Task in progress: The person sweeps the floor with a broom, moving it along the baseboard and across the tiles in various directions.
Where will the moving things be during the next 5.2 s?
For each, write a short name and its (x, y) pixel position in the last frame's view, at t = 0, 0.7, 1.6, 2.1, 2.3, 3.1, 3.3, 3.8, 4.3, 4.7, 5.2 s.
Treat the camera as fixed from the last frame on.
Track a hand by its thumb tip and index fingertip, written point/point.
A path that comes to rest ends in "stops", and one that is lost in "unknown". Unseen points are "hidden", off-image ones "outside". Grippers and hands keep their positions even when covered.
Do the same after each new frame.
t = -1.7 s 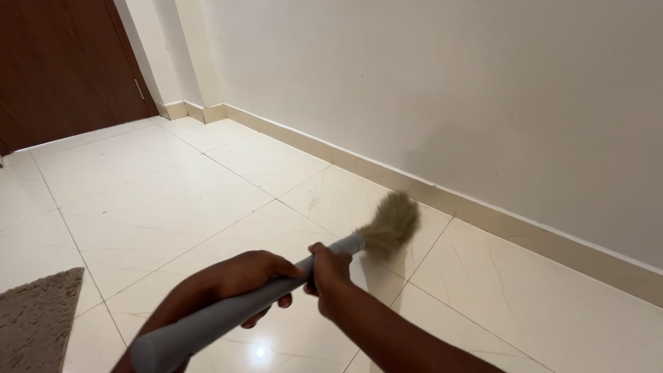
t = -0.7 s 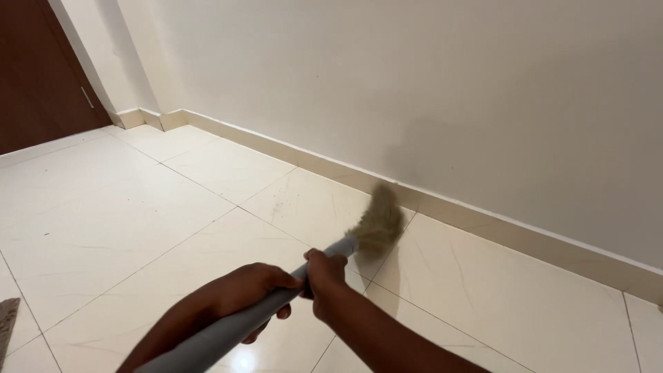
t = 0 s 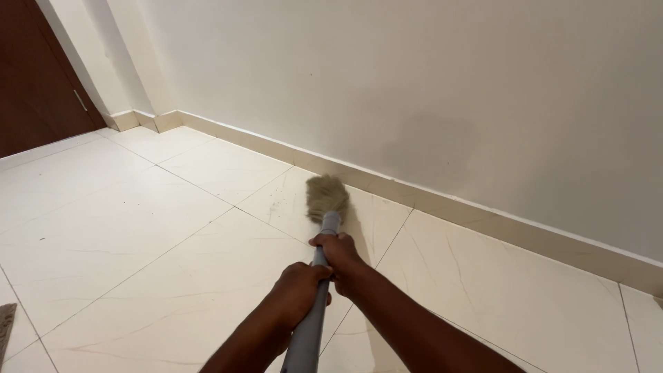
broom with gray handle: (330, 224) (333, 238) (342, 248) (342, 225) (339, 240) (311, 223) (295, 220) (272, 267) (274, 252) (229, 257) (232, 274)
left hand: (325, 269)/(325, 288) (307, 269)/(318, 290) (304, 282)/(314, 303) (303, 265)/(308, 285) (276, 269)/(287, 293) (304, 251)/(312, 272) (284, 235)/(292, 249) (285, 271)/(292, 273) (285, 260)/(290, 272) (249, 260)/(252, 273) (249, 277)/(253, 290)
right hand: (313, 239)/(325, 241) (308, 246)/(316, 253) (314, 257)/(318, 264) (314, 236)/(327, 242) (303, 247)/(323, 254) (298, 243)/(300, 246) (291, 250)/(301, 237) (294, 274)/(295, 296) (282, 315)/(287, 304) (260, 316)/(270, 283) (246, 327)/(250, 320)

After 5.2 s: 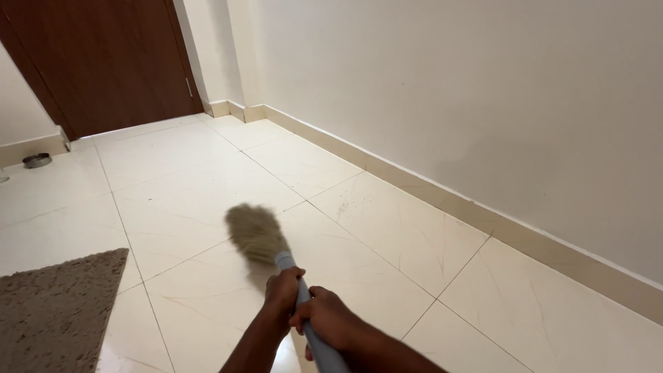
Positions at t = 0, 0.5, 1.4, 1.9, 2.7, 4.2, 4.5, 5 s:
broom with gray handle: (285, 263) (253, 248) (259, 255) (276, 255) (311, 226) (344, 231) (336, 240) (301, 227)
left hand: (298, 269)/(299, 282) (271, 260)/(263, 267) (273, 267)/(272, 275) (289, 261)/(284, 270) (306, 237)/(301, 244) (315, 252)/(313, 262) (296, 233)/(295, 252) (277, 247)/(279, 260)
right hand: (294, 316)/(296, 310) (270, 320)/(284, 285) (259, 321)/(279, 292) (285, 288)/(278, 295) (338, 238)/(333, 255) (335, 228)/(330, 241) (322, 232)/(315, 244) (282, 233)/(281, 240)

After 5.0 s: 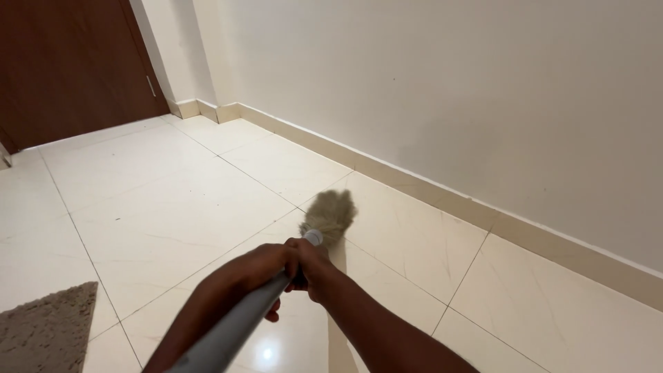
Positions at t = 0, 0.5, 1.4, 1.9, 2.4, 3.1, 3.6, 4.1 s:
broom with gray handle: (312, 239) (320, 230) (366, 219) (385, 251) (381, 225) (386, 240) (391, 225) (383, 242)
left hand: (287, 270)/(287, 284) (275, 260)/(278, 263) (362, 268)/(339, 243) (344, 274)/(351, 286) (367, 255)/(368, 263) (365, 266)/(368, 279) (361, 256)/(367, 266) (357, 266)/(360, 282)
right hand: (287, 247)/(285, 256) (284, 234)/(283, 246) (341, 232)/(352, 231) (349, 253)/(371, 259) (352, 235)/(374, 237) (356, 247)/(359, 255) (362, 233)/(378, 236) (353, 250)/(373, 255)

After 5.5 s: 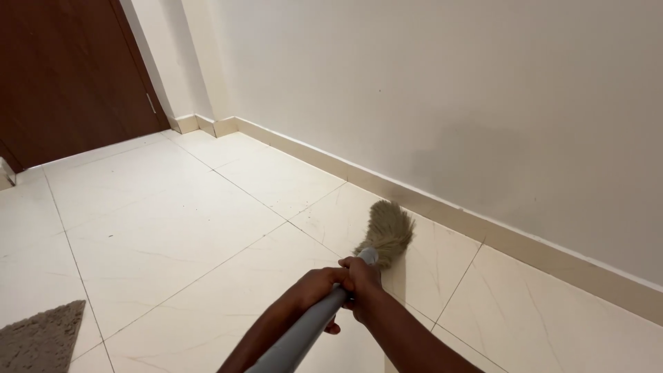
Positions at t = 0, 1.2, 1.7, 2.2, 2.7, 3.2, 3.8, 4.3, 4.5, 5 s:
broom with gray handle: (367, 257) (360, 251) (362, 244) (355, 258) (368, 248) (356, 258) (373, 256) (367, 255) (375, 244) (373, 267)
left hand: (347, 282)/(349, 293) (344, 274)/(347, 283) (340, 277)/(342, 281) (335, 278)/(339, 288) (336, 277)/(342, 284) (337, 277)/(341, 287) (332, 275)/(340, 289) (355, 284)/(356, 288) (360, 279)/(360, 279) (342, 290)/(346, 306)
right hand: (343, 262)/(349, 271) (340, 256)/(353, 261) (338, 251)/(353, 255) (332, 261)/(343, 267) (341, 254)/(360, 258) (332, 263)/(344, 267) (342, 259)/(361, 265) (346, 263)/(360, 263) (353, 253)/(369, 252) (343, 270)/(358, 276)

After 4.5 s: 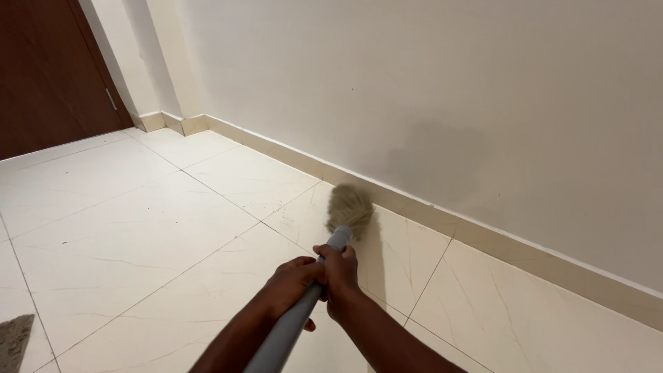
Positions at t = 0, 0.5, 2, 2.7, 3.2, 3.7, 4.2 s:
broom with gray handle: (340, 238) (338, 261) (278, 246) (284, 267) (305, 236) (323, 265) (314, 245)
left hand: (323, 274)/(325, 274) (306, 286)/(311, 301) (273, 290)/(266, 288) (264, 297)/(267, 305) (301, 278)/(293, 272) (302, 292)/(307, 300) (308, 278)/(305, 281)
right hand: (317, 248)/(335, 247) (309, 266)/(324, 271) (256, 264)/(268, 265) (256, 276)/(269, 285) (289, 252)/(297, 253) (298, 274)/(311, 277) (297, 259)/(310, 256)

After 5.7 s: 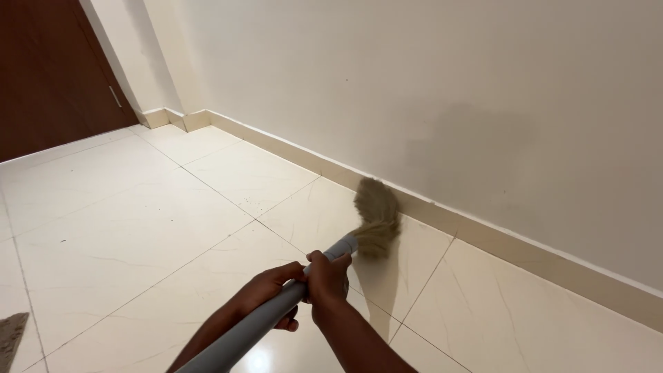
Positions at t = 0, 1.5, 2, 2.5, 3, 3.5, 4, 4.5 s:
broom with gray handle: (343, 248) (325, 246) (303, 227) (330, 248) (306, 238) (317, 253) (306, 245) (311, 255)
left hand: (301, 269)/(309, 289) (289, 267)/(299, 286) (287, 263)/(294, 265) (288, 265)/(296, 285) (292, 264)/(297, 272) (278, 273)/(289, 281) (286, 271)/(291, 277) (276, 273)/(285, 285)
right hand: (309, 258)/(342, 255) (297, 254)/(316, 255) (277, 248)/(313, 236) (294, 257)/(322, 264) (282, 252)/(299, 253) (286, 261)/(310, 264) (281, 257)/(302, 256) (282, 260)/(295, 269)

